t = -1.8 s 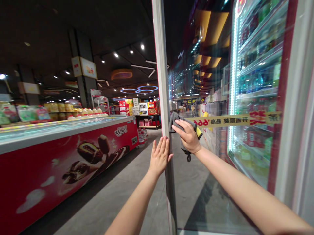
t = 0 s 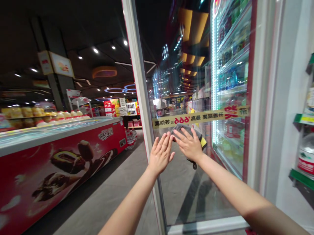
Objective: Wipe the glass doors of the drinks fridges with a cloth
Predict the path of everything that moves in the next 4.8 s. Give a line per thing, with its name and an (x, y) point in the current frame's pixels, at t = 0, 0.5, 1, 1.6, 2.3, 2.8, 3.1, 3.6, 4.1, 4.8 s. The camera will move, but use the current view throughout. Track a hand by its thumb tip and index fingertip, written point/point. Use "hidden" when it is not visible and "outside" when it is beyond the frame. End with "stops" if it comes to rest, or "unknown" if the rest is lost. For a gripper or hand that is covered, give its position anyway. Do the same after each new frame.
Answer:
grey and yellow cleaning cloth: (190, 137) (220, 133) (243, 131) (246, 140) (249, 145) (233, 158) (235, 151) (222, 149) (205, 153) (196, 151)
red-framed glass fridge door: (199, 101) (196, 101) (196, 101) (193, 97) (194, 100) (193, 101) (191, 102) (193, 103) (194, 103) (198, 103)
left hand: (173, 152)/(172, 137) (181, 153)/(183, 139) (185, 155)/(186, 140) (185, 154)/(189, 141) stops
right hand: (180, 146)/(173, 140) (209, 137)/(205, 128) (234, 132)/(235, 121) (238, 136)/(243, 125) (245, 142)/(252, 131) (227, 156)/(231, 146) (228, 149)/(235, 138) (215, 153)/(215, 141) (199, 159)/(193, 149) (190, 159)/(181, 149)

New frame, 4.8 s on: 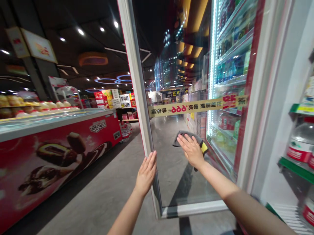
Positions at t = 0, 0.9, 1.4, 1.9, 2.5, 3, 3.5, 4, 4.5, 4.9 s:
grey and yellow cleaning cloth: (191, 141) (169, 140) (158, 135) (167, 148) (170, 161) (176, 154) (184, 148) (207, 157) (212, 160) (224, 161)
red-framed glass fridge door: (196, 91) (197, 94) (199, 93) (197, 98) (196, 99) (195, 99) (194, 99) (198, 95) (197, 93) (195, 94)
left hand: (153, 168)/(160, 156) (149, 167)/(152, 155) (150, 170)/(154, 159) (150, 175)/(149, 164) (152, 175)/(154, 163) (153, 176)/(156, 163) (155, 174)/(157, 162) (168, 171)/(163, 159) (169, 168)/(170, 156) (171, 166)/(176, 155)
right hand: (185, 149)/(177, 140) (163, 147)/(153, 142) (153, 145)/(144, 144) (160, 155)/(154, 151) (165, 168)/(159, 168) (170, 163)/(163, 161) (178, 156)/(171, 152) (200, 163)/(196, 155) (207, 165)/(201, 157) (218, 163)/(217, 152)

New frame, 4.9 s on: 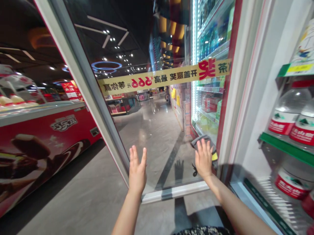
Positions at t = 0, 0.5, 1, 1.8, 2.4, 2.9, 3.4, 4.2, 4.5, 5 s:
grey and yellow cleaning cloth: (204, 148) (214, 153) (211, 159) (200, 165) (176, 162) (173, 163) (157, 169) (136, 166) (145, 156) (156, 166)
red-framed glass fridge door: (166, 67) (166, 67) (165, 69) (163, 74) (162, 76) (163, 76) (162, 76) (161, 80) stops
left hand: (143, 163)/(146, 150) (151, 159)/(147, 147) unknown
right hand: (198, 151)/(197, 139) (210, 150)/(216, 140) (213, 156)/(217, 149) (201, 158)/(203, 154) (174, 168)/(170, 160) (169, 169)/(159, 163) (151, 176)/(137, 177) (130, 174)/(120, 176) (140, 165)/(129, 162) (149, 171)/(140, 167)

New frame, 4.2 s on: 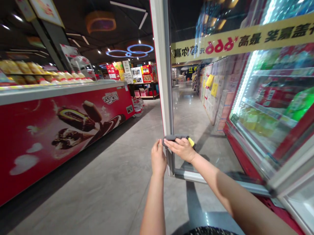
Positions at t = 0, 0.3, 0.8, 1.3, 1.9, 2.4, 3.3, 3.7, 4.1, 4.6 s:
grey and yellow cleaning cloth: (179, 141) (189, 134) (198, 147) (215, 155) (229, 160) (271, 165) (265, 180) (228, 170) (222, 169) (213, 160)
red-framed glass fridge door: (238, 40) (240, 42) (241, 39) (236, 41) (238, 38) (236, 35) (238, 43) (240, 38) (248, 33) (245, 40)
left hand: (161, 150)/(162, 139) (161, 150)/(163, 139) (171, 156)/(175, 141) (184, 156)/(183, 139) (188, 153)/(187, 138) (191, 153)/(186, 136) (190, 153)/(186, 137) (186, 152)/(186, 137) (181, 154)/(186, 139) (176, 153)/(183, 139)
right hand: (172, 147)/(163, 146) (182, 141)/(173, 135) (189, 150)/(181, 144) (211, 159)/(203, 151) (231, 160)/(225, 153) (267, 162)/(280, 158) (263, 180)/(274, 176) (224, 167)/(223, 162) (210, 166)/(200, 161) (205, 161)/(196, 155)

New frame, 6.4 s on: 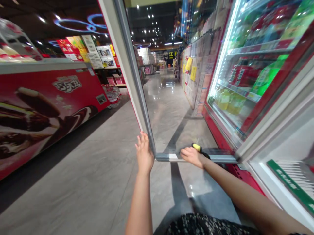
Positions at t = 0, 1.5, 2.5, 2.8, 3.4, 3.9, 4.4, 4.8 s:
grey and yellow cleaning cloth: (197, 151) (158, 152) (142, 94) (131, 58) hidden hidden hidden hidden
red-framed glass fridge door: (199, 23) (199, 4) outside outside hidden hidden hidden hidden
left hand: (146, 151)/(146, 132) (133, 159)/(134, 140) (131, 160)/(133, 137) (130, 139)/(124, 114) unknown
right hand: (184, 151)/(184, 153) (154, 158)/(150, 161) (129, 108)/(122, 109) (131, 77)/(100, 60) unknown

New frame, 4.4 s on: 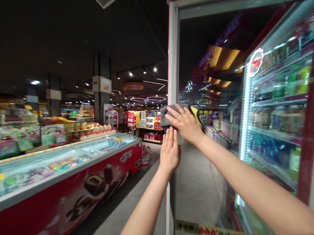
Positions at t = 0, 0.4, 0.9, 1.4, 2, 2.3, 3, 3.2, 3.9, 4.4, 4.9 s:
grey and yellow cleaning cloth: (180, 116) (178, 100) (198, 13) hidden hidden hidden hidden hidden hidden hidden hidden
red-framed glass fridge door: (238, 166) (238, 185) (234, 194) outside hidden hidden outside outside hidden hidden hidden
left hand: (177, 146)/(176, 131) (178, 154)/(177, 132) (196, 190)/(200, 152) unknown
right hand: (175, 123)/(165, 117) (178, 107)/(165, 100) (173, 55)/(160, 54) unknown

